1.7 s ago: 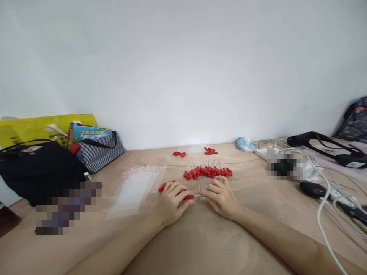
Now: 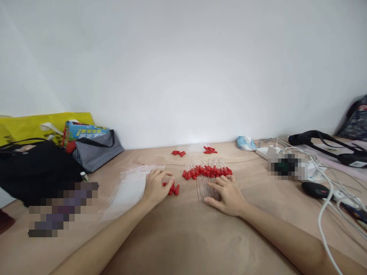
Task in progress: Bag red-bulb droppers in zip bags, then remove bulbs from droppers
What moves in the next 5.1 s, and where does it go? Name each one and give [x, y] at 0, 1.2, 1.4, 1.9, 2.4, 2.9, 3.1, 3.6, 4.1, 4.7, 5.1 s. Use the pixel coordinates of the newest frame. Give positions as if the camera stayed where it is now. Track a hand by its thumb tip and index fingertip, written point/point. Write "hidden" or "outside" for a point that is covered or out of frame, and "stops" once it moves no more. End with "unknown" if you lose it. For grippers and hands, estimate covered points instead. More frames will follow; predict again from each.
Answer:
red rubber dropper bulb: [184, 174] [172, 173] [180, 191] [188, 199] [190, 203] [189, 204] [179, 193] [161, 176] [160, 184] hidden hidden
clear glass dropper tube: hidden hidden [198, 189] [197, 198] [198, 202] [199, 203] [209, 190] [211, 186] hidden hidden hidden
red rubber dropper bulb: hidden [180, 176] [180, 176] [180, 176] [180, 176] [180, 176] [180, 176] [180, 176] [180, 176] [182, 175] [173, 167]
clear glass dropper tube: hidden hidden hidden hidden hidden hidden hidden [182, 166] [182, 166] [181, 159] [180, 155]
left hand: [173, 178]/[172, 178] [177, 172]/[176, 177] [181, 191]/[180, 195] [192, 203]/[192, 197] [191, 203]/[191, 206] [188, 202]/[190, 205] [177, 193]/[182, 193] [162, 178]/[160, 175] [163, 176]/[163, 178] [184, 174]/[181, 178] [175, 169]/[174, 172]
right hand: [206, 199]/[206, 185] [215, 189]/[215, 176] [208, 196]/[208, 177] [200, 200]/[196, 197] [203, 203]/[198, 203] [205, 203]/[202, 204] [213, 191]/[209, 190] [214, 183]/[212, 186] [204, 196]/[206, 187] [212, 187]/[213, 182] [217, 209]/[211, 182]

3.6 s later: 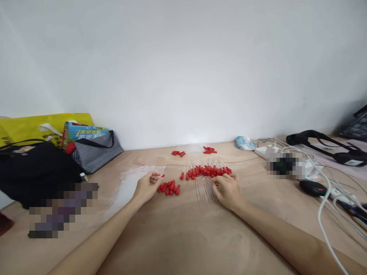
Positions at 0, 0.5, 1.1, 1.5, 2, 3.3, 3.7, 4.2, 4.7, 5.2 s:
red rubber dropper bulb: [162, 176] [161, 184] hidden hidden hidden hidden hidden hidden hidden hidden
red rubber dropper bulb: [182, 176] [182, 176] [182, 176] [173, 167] [186, 196] [156, 177] [159, 184] [159, 185] hidden hidden
clear glass dropper tube: [183, 167] [183, 167] [181, 160] [180, 155] [201, 193] [215, 181] [216, 189] hidden hidden hidden
red rubber dropper bulb: hidden hidden hidden hidden hidden [187, 176] [187, 176] [190, 174] [196, 166] [192, 198]
left hand: [163, 178]/[161, 176] [164, 176]/[164, 178] [184, 174]/[182, 178] [176, 169]/[175, 172] [185, 196]/[185, 198] [158, 176]/[161, 174] [159, 177]/[158, 185] [196, 177]/[196, 174] [198, 168]/[201, 166] [187, 205]/[193, 203]
right hand: [215, 183]/[212, 185] [205, 196]/[207, 187] [213, 186]/[213, 181] [217, 208]/[211, 182] [211, 190]/[210, 178] [221, 181]/[215, 178] [221, 185]/[215, 182] [217, 189]/[214, 183] [220, 180]/[216, 178] [205, 201]/[199, 190]

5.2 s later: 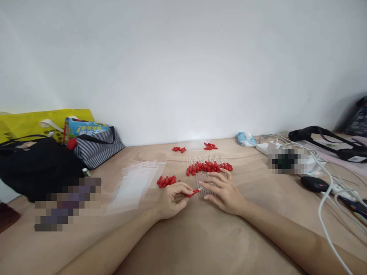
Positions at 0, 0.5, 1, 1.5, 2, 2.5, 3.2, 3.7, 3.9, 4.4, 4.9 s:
red rubber dropper bulb: [192, 193] [195, 196] [196, 200] [183, 194] [161, 174] hidden hidden hidden hidden hidden hidden
clear glass dropper tube: [202, 188] [202, 196] [203, 199] [210, 186] [220, 183] hidden hidden hidden hidden hidden hidden
red rubber dropper bulb: hidden hidden hidden hidden [188, 172] [188, 172] [185, 162] [190, 192] [191, 193] [193, 200] [182, 195]
clear glass dropper tube: hidden hidden hidden hidden hidden hidden hidden [203, 189] [200, 193] [200, 199] [209, 189]
left hand: [187, 200]/[193, 198] [196, 199]/[198, 196] [194, 199]/[195, 204] [184, 194]/[187, 198] [163, 173]/[163, 171] [178, 171]/[178, 172] [186, 165]/[188, 164] [183, 196]/[187, 199] [184, 197]/[189, 195] [190, 199]/[191, 203] [182, 196]/[186, 200]
right hand: [205, 196]/[199, 185] [205, 196]/[199, 195] [206, 198]/[204, 200] [214, 187]/[210, 189] [225, 179]/[219, 176] [217, 182]/[216, 181] [220, 177]/[217, 180] [205, 195]/[201, 182] [201, 194]/[196, 190] [203, 199]/[200, 200] [210, 190]/[207, 192]

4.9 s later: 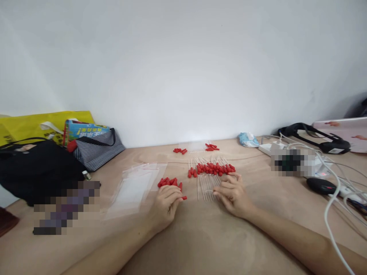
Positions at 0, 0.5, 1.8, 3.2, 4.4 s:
red rubber dropper bulb: [184, 198] [157, 172] hidden hidden hidden
clear glass dropper tube: [211, 192] [214, 182] hidden hidden hidden
red rubber dropper bulb: hidden [190, 174] [190, 174] [193, 204] [161, 181]
clear glass dropper tube: hidden hidden [191, 164] [201, 203] [212, 186]
left hand: [184, 199]/[188, 203] [156, 175]/[155, 170] [194, 170]/[192, 175] [194, 206]/[192, 207] [161, 179]/[160, 178]
right hand: [213, 192]/[209, 194] [215, 180]/[211, 180] [223, 176]/[221, 179] [209, 202]/[206, 204] [213, 182]/[210, 180]

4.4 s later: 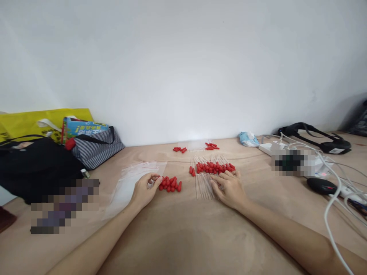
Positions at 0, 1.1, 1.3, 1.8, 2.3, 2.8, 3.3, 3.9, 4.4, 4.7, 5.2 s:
red rubber dropper bulb: [191, 170] [190, 169] [189, 174] [182, 191] [191, 199] [181, 197] [154, 168] [155, 177] hidden hidden hidden
clear glass dropper tube: hidden hidden [188, 157] [199, 185] [199, 198] [209, 192] [207, 179] [199, 185] hidden hidden hidden
red rubber dropper bulb: [193, 173] [193, 173] [193, 173] [193, 173] [193, 173] [193, 173] [193, 173] [193, 173] [188, 173] [182, 163] [189, 192]
clear glass dropper tube: hidden hidden hidden hidden hidden hidden [189, 162] [189, 162] [187, 159] [185, 157] [202, 190]
left hand: [160, 178]/[159, 177] [194, 168]/[191, 170] [191, 164]/[189, 164] [182, 191]/[185, 191] [192, 200]/[191, 200] [182, 198]/[182, 204] [153, 171]/[152, 166] [157, 173]/[158, 174] [189, 170]/[182, 175] [183, 165]/[181, 168] [190, 192]/[189, 195]
right hand: [213, 181]/[210, 179] [224, 174]/[222, 174] [224, 175]/[221, 174] [213, 189]/[209, 178] [204, 199]/[199, 198] [215, 193]/[210, 194] [210, 178]/[205, 178] [195, 191]/[200, 186] [219, 174]/[218, 178] [218, 175]/[216, 178] [205, 195]/[200, 184]

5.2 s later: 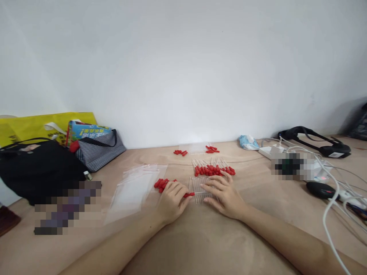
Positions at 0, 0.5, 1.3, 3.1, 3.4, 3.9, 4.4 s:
red rubber dropper bulb: [189, 195] [193, 197] [163, 170] hidden hidden hidden hidden
clear glass dropper tube: [202, 192] [200, 197] [216, 179] hidden hidden hidden hidden
red rubber dropper bulb: hidden hidden hidden [192, 168] [185, 178] [189, 195] [193, 201]
clear glass dropper tube: hidden hidden hidden hidden [188, 165] [201, 194] [200, 201]
left hand: [191, 195]/[189, 198] [195, 199]/[196, 198] [164, 173]/[168, 166] [196, 162]/[194, 160] [187, 170]/[187, 176] [191, 195]/[188, 198] [193, 201]/[193, 202]
right hand: [206, 198]/[201, 187] [205, 198]/[200, 197] [221, 182]/[215, 179] [215, 194]/[227, 198] [221, 210]/[229, 196] [206, 195]/[203, 184] [203, 201]/[201, 201]

